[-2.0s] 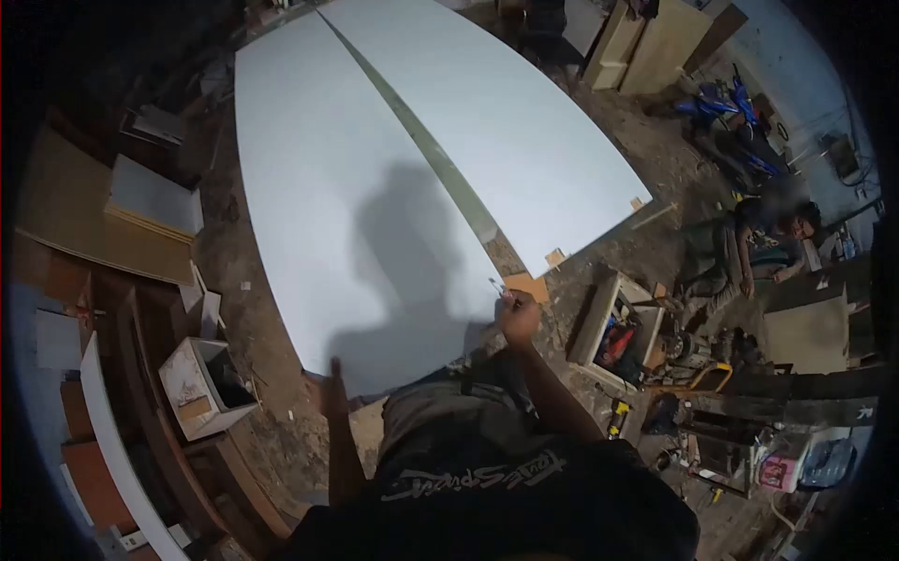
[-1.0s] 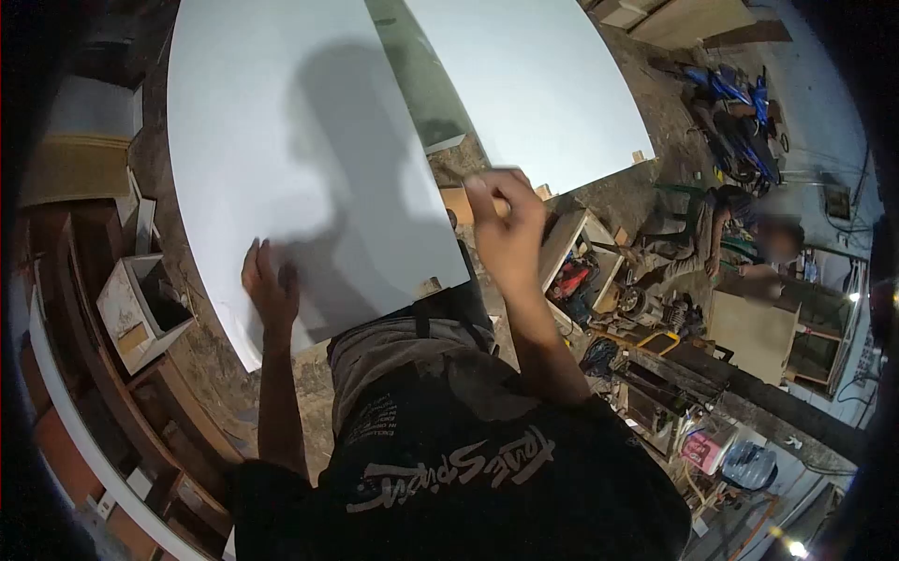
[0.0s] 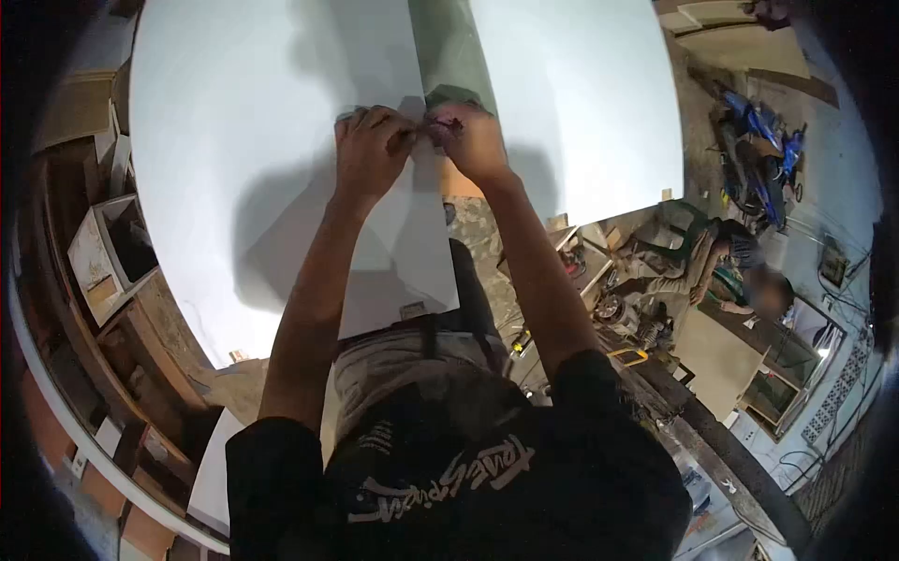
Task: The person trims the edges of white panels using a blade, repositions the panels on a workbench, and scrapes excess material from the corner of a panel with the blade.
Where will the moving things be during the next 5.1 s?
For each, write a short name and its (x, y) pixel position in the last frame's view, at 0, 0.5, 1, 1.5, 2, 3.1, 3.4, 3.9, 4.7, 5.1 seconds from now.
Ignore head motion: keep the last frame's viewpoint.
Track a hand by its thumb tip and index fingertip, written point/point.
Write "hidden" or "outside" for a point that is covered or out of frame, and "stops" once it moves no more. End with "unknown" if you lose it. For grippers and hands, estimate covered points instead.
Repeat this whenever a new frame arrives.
thin metal blade: (421, 128) (426, 128) (420, 130) (421, 136) (427, 149) (438, 200) (440, 213) (448, 253) (458, 294) (459, 301)
left hand: (412, 135)/(411, 125) (410, 138)/(408, 127) (399, 138)/(404, 125) (395, 145)/(402, 130) (402, 160)/(408, 147) (425, 208)/(426, 200) (429, 220)/(426, 213) (437, 262)/(435, 256) (447, 303)/(447, 296) (450, 311)/(446, 302)
right hand: (433, 126)/(433, 117) (444, 124)/(449, 119) (438, 130)/(436, 121) (437, 135)/(436, 128) (442, 145)/(440, 138) (458, 196)/(459, 194) (455, 211)/(457, 204) (458, 249)/(461, 244) (476, 284)/(470, 283) (473, 295)/(471, 293)

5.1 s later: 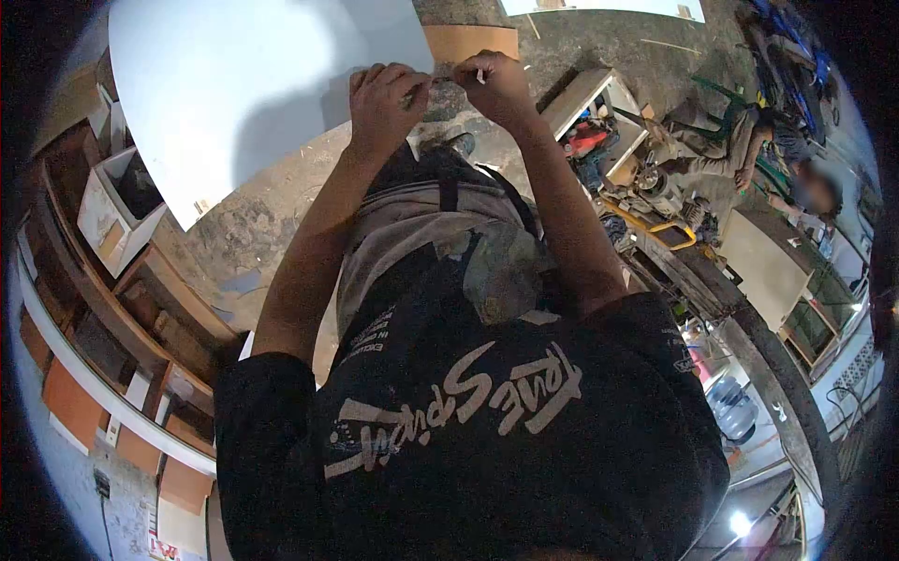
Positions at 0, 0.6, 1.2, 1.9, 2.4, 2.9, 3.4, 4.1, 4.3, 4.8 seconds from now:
thin metal blade: (441, 79) (458, 92) outside hidden hidden hidden hidden hidden hidden hidden
left hand: (429, 88)/(423, 79) (496, 126)/(485, 110) (235, 43)/(236, 40) unknown
right hand: (459, 74)/(457, 72) (511, 122)/(516, 114) (582, 13)/(583, 12) unknown

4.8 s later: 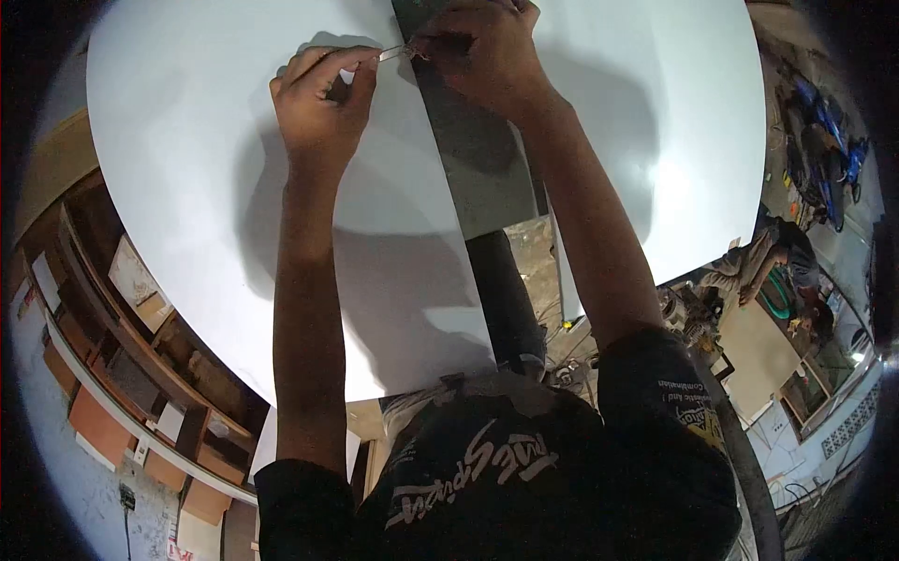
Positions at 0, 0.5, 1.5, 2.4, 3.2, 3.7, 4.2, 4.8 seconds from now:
thin metal blade: (393, 52) (402, 73) (425, 130) (428, 150) (433, 177) (440, 210) (452, 253) (472, 306)
left hand: (373, 62)/(375, 55) (382, 89)/(383, 82) (407, 148)/(407, 140) (408, 168)/(408, 162) (413, 191)/(413, 183) (426, 227)/(425, 220) (436, 270)/(436, 266) (456, 320)/(457, 316)
right hand: (425, 58)/(435, 42) (443, 61)/(438, 38) (456, 123)/(468, 86) (458, 152)/(454, 107) (449, 188)/(450, 150) (469, 207)/(468, 172) (479, 253)/(478, 242) (495, 302)/(494, 299)

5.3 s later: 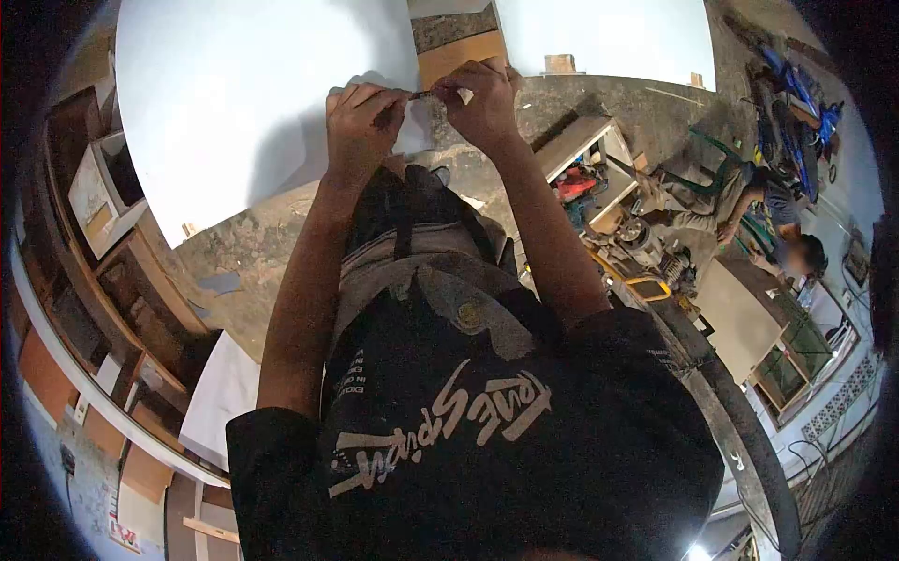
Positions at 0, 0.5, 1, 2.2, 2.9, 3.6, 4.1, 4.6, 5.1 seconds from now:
thin metal blade: (421, 94) (426, 127) (525, 210) (269, 195) outside stops
large white notched panel: (260, 49) (260, 49) (260, 49) (260, 49) (260, 49) outside outside stops
left hand: (402, 104)/(403, 95) (406, 145)/(407, 134) (507, 261)/(490, 191) (156, 322)/(165, 332) (146, 237)/(151, 238) (97, 152)/(99, 153) unknown
right hand: (440, 90)/(443, 86) (448, 131)/(449, 124) (563, 263)/(562, 262) (244, 249)/(244, 243) outside (232, 183)/(250, 211) (176, 206)/(209, 214) (156, 208)/(180, 237) (194, 224)/(211, 248)

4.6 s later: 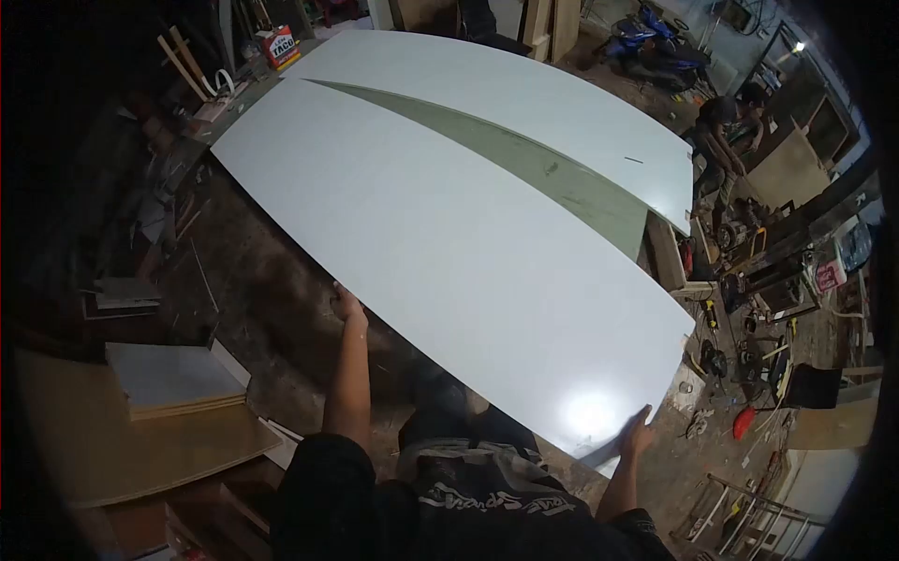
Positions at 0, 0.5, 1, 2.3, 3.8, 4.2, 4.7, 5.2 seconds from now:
large white notched panel: (442, 238) (438, 233) (451, 267) (405, 248) (454, 290) (475, 298) (490, 327) (462, 319)
left hand: (336, 279)/(344, 282) (322, 216)/(295, 220) (382, 176)/(380, 156) (422, 143)/(416, 138) (541, 177)/(533, 174) (597, 255)/(595, 248) (609, 329)/(609, 318) (584, 302)/(579, 295)
right hand: (648, 405)/(647, 425) (645, 416)/(648, 430) (636, 430)/(644, 456) (460, 414)/(450, 410) (383, 473)/(384, 451) (341, 463)/(349, 443) (314, 455)/(329, 439) (320, 456)/(328, 435)

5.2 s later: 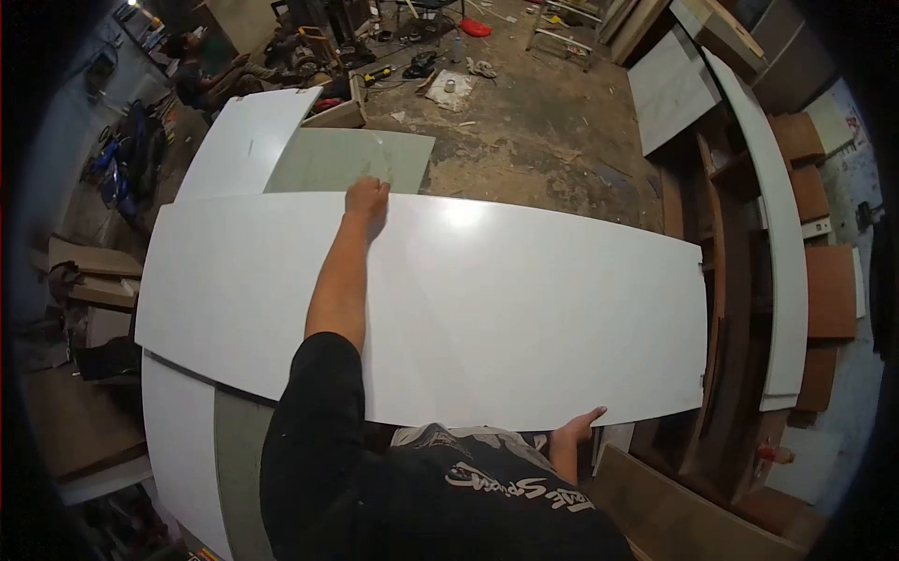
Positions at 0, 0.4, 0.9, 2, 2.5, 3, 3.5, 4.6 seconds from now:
large white notched panel: (421, 309) (467, 314) (505, 328) (354, 376) (378, 440) (395, 479) (383, 490) (347, 533)
left hand: (384, 183)/(377, 191) (391, 197)/(380, 197) (445, 386)/(419, 364) (433, 470)/(432, 473) (395, 493)/(394, 486) (429, 546)/(425, 539) outside/(428, 553) outside
right hand: (605, 403)/(580, 404) (603, 407)/(580, 410) (587, 422)/(564, 417) (541, 523)/(553, 517) (589, 516)/(605, 522) (571, 535)/(582, 534) (549, 546)/(563, 544) outside

